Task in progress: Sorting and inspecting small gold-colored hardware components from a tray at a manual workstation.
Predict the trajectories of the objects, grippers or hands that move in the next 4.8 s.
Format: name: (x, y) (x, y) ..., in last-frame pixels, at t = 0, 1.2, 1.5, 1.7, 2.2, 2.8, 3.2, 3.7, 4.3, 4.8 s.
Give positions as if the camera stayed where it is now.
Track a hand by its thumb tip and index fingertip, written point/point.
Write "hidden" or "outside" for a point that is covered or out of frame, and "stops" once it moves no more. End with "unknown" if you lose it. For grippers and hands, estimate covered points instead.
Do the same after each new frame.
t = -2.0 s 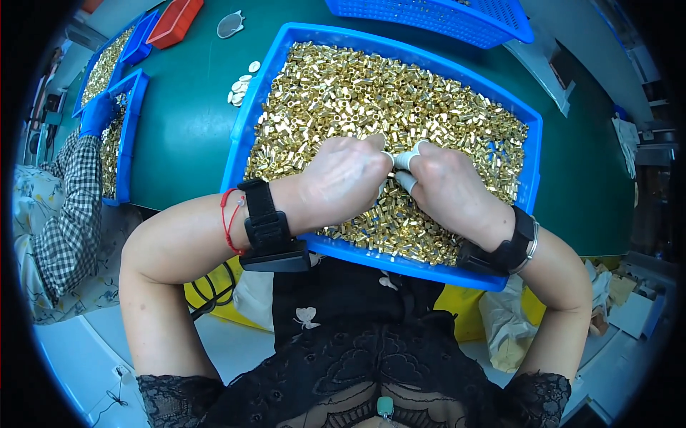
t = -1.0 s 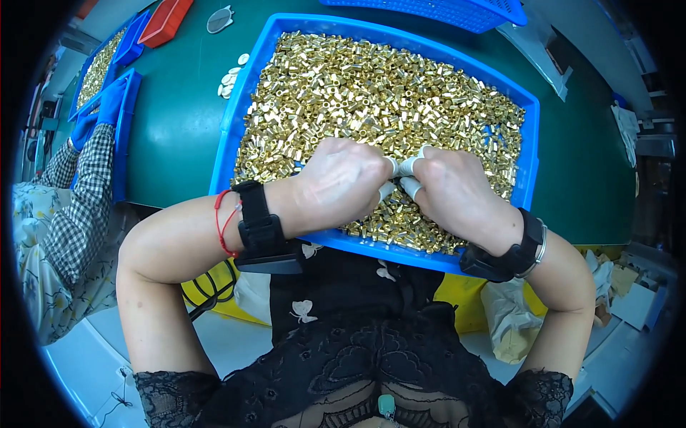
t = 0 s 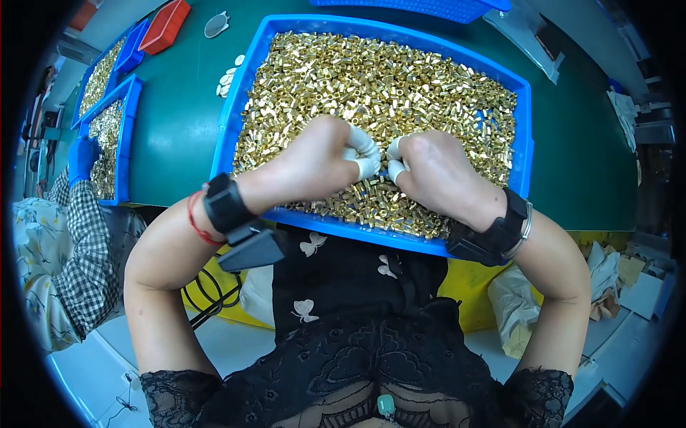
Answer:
handful of small gold components: hidden hidden hidden hidden (438, 179) (453, 170) (463, 164) (475, 157) hidden hidden
left hand: (367, 169)/(368, 168) (367, 179)/(374, 171) (373, 168)/(384, 161) (375, 168)/(382, 165) (375, 163)/(372, 162) (378, 165)/(382, 157) (376, 158)/(380, 156) (384, 146)/(387, 138) (376, 149)/(379, 148) (391, 151)/(396, 154)
right hand: (403, 167)/(405, 164) (417, 185)/(413, 174) (416, 185)/(414, 175) (415, 186)/(422, 180) (425, 187)/(431, 182) (413, 181)/(404, 168) (416, 181)/(420, 175) (441, 157)/(436, 151) (443, 149)/(435, 130) (444, 147)/(433, 126)

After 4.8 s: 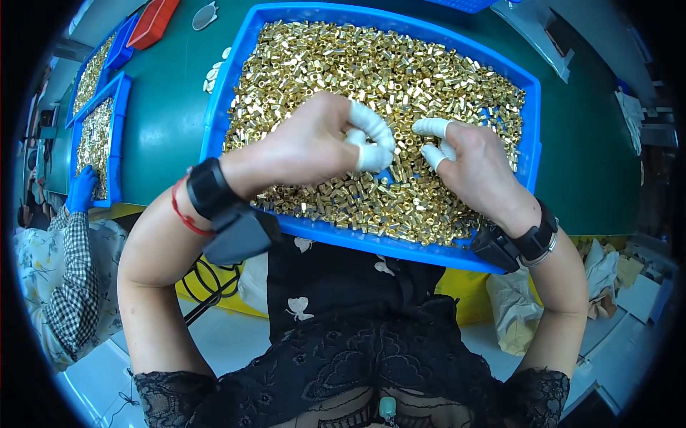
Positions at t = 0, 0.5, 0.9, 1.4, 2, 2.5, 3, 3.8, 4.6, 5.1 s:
handful of small gold components: hidden hidden hidden hidden hidden hidden (440, 124) hidden (435, 111) outside
left hand: (373, 154)/(378, 157) (374, 140)/(384, 133) (378, 148)/(383, 143) (389, 150)/(387, 142) (381, 156)/(385, 153) (386, 154)/(389, 147) (424, 128)/(430, 114) (428, 201)/(445, 196) (295, 199)/(296, 191) (292, 190)/(293, 183)
right hand: (431, 149)/(419, 126) (430, 150)/(420, 128) (430, 151)/(427, 130) (427, 155)/(426, 134) (424, 158)/(424, 143) (427, 156)/(427, 141) (445, 127)/(427, 121) (422, 121)/(400, 138) (413, 63)/(393, 73) outside

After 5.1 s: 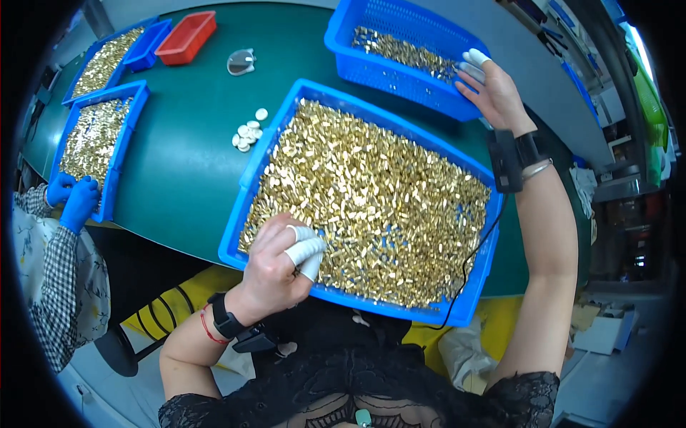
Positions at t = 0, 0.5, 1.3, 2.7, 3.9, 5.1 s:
left hand: (312, 253)/(320, 246) (310, 248)/(318, 243) (384, 257)/(384, 246) (375, 232)/(373, 229) (372, 223)/(373, 222) (389, 255)/(391, 253)
right hand: (478, 62)/(472, 55) (439, 229)/(435, 217) (412, 248)/(406, 235) (408, 236)/(413, 232) (461, 233)/(452, 238) (416, 269)/(421, 264)

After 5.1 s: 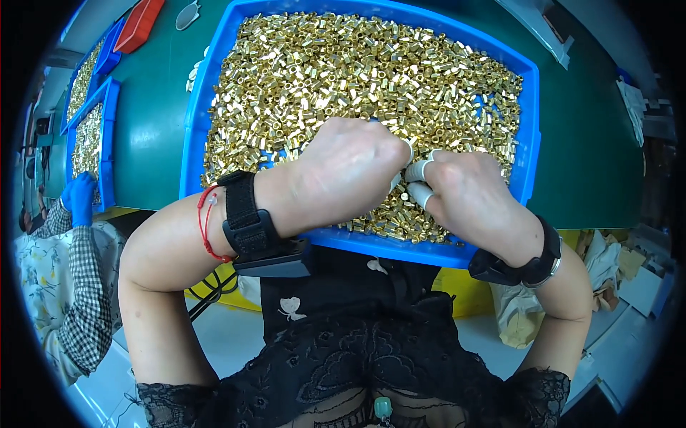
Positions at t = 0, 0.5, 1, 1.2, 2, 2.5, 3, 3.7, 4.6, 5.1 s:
handful of small gold components: hidden hidden (485, 175) (465, 168) (478, 170) (487, 172) hidden hidden (437, 215) (511, 200)
handful of small gold components: hidden hidden (358, 162) (308, 176) hidden hidden hidden hidden hidden (310, 200)
left hand: (377, 173)/(381, 169) (376, 181)/(376, 178) (337, 164)/(345, 166) (342, 173)/(353, 174) (354, 225)/(347, 213) (341, 221)/(356, 209) (344, 219)/(353, 214) (352, 211)/(357, 196) (365, 231)/(366, 214) (373, 210)/(373, 197)
right hand: (423, 190)/(429, 182) (422, 196)/(434, 192) (482, 185)/(471, 184) (429, 179)/(423, 170) (417, 197)/(415, 187) (501, 142)/(484, 159) (448, 167)/(441, 176) (411, 200)/(402, 185) (398, 218)/(398, 208) (520, 165)/(504, 187)

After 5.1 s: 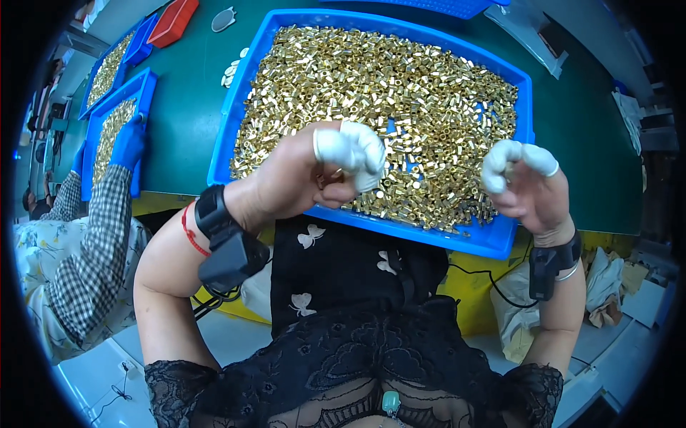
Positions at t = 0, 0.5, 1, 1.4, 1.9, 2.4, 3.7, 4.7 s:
handful of small gold components: (508, 175) (494, 188) (484, 197) hidden hidden hidden outside hidden
handful of small gold components: (333, 175) (340, 164) (347, 153) hidden hidden hidden outside hidden
left hand: (389, 186)/(389, 176) (395, 172)/(407, 167) (387, 155)/(396, 160) (382, 210)/(388, 205) (384, 214)/(384, 205) (385, 215)/(379, 207) outside (248, 167)/(222, 126)
right hand: (513, 146)/(501, 164) (469, 157)/(457, 168) (457, 205)/(454, 197) (436, 221)/(433, 207) (432, 226)/(445, 221) (430, 224)/(441, 220) outside (537, 45)/(543, 53)

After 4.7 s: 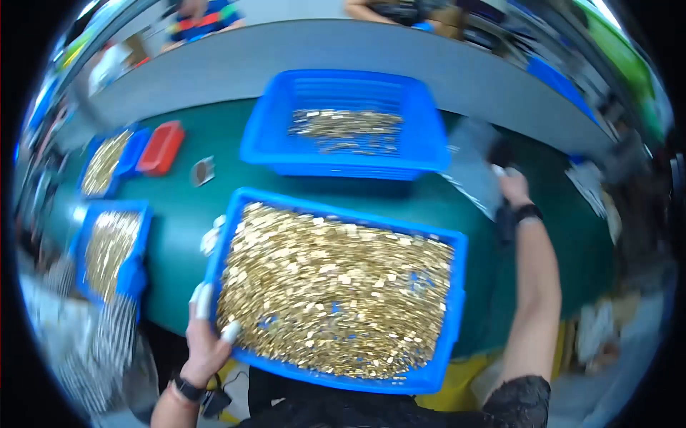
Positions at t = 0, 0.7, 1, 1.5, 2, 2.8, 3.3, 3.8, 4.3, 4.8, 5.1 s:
smartphone: (502, 155) (520, 182) (536, 187) (533, 289) (502, 272) (498, 285) (500, 280) (475, 309) (473, 310) (499, 297) (496, 300)
left hand: (235, 323)/(214, 289) (242, 310)/(231, 294) (235, 307)/(226, 291) (224, 308)/(217, 292) (236, 300)/(227, 286) (252, 316)/(237, 290) (243, 320)/(228, 294) (218, 306)/(212, 288) (209, 300)/(205, 285) (221, 304)/(215, 288) (222, 307)/(214, 289)
right hand: (497, 169)/(503, 173) (517, 159)/(516, 164) (545, 177)/(539, 180) (536, 312)/(545, 280) (500, 290)/(519, 263) (488, 288)/(502, 270) (490, 293)/(513, 267) (461, 328)/(501, 305) (457, 331)/(497, 307) (483, 311)/(505, 292) (450, 316)/(471, 287)

